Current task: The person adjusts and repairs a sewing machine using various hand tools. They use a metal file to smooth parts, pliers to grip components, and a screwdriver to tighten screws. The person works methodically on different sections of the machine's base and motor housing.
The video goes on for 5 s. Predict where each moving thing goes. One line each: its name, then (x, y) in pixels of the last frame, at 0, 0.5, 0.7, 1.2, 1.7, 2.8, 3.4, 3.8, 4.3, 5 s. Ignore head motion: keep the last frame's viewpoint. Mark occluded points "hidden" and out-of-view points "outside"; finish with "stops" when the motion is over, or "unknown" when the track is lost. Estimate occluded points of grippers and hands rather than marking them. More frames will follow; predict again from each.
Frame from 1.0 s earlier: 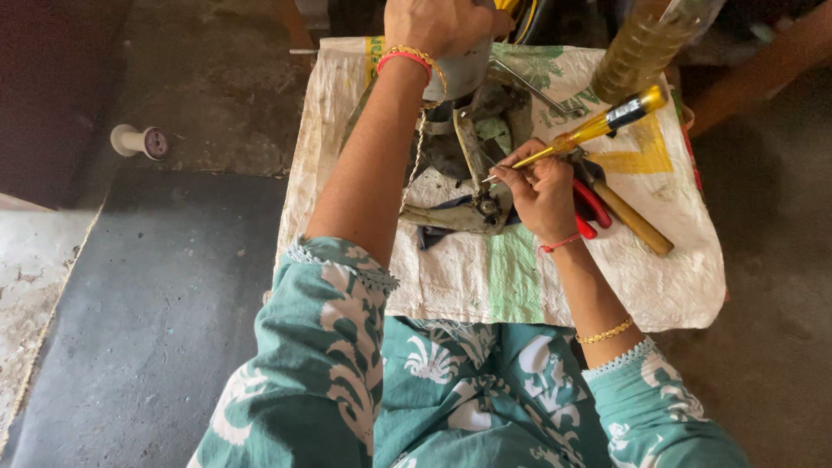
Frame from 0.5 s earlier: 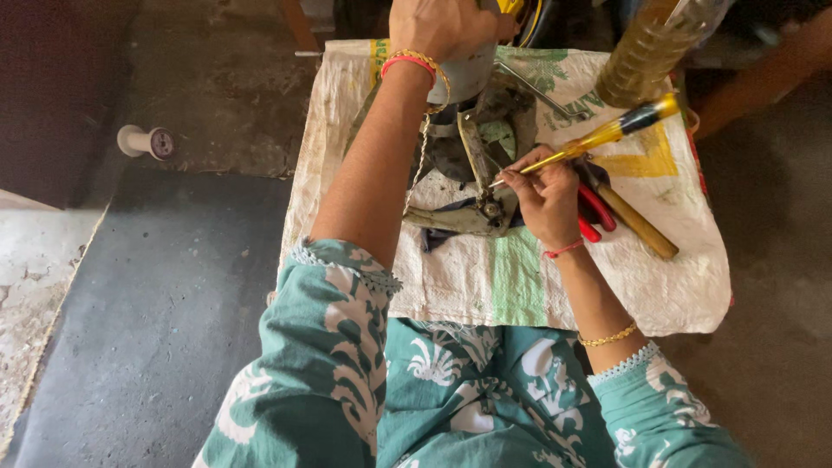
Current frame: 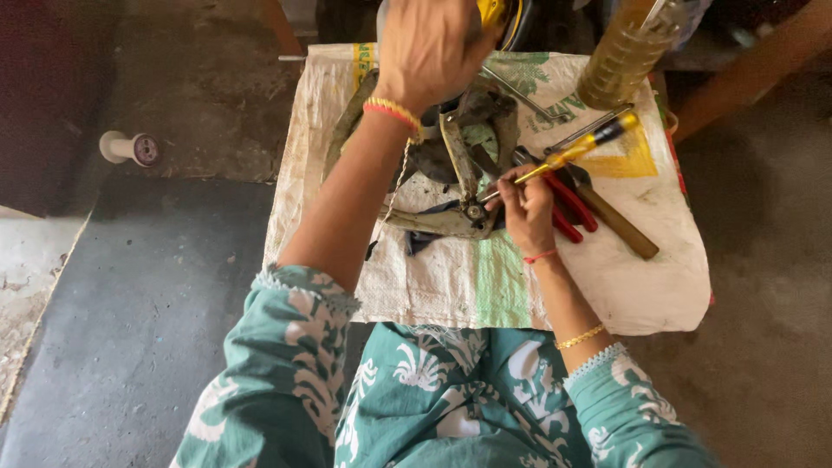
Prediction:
yellow and black screwdriver: (578, 147) (511, 147) (440, 82) (445, 97) (444, 101) (460, 79) (455, 72) (454, 73) (452, 72) (469, 91)

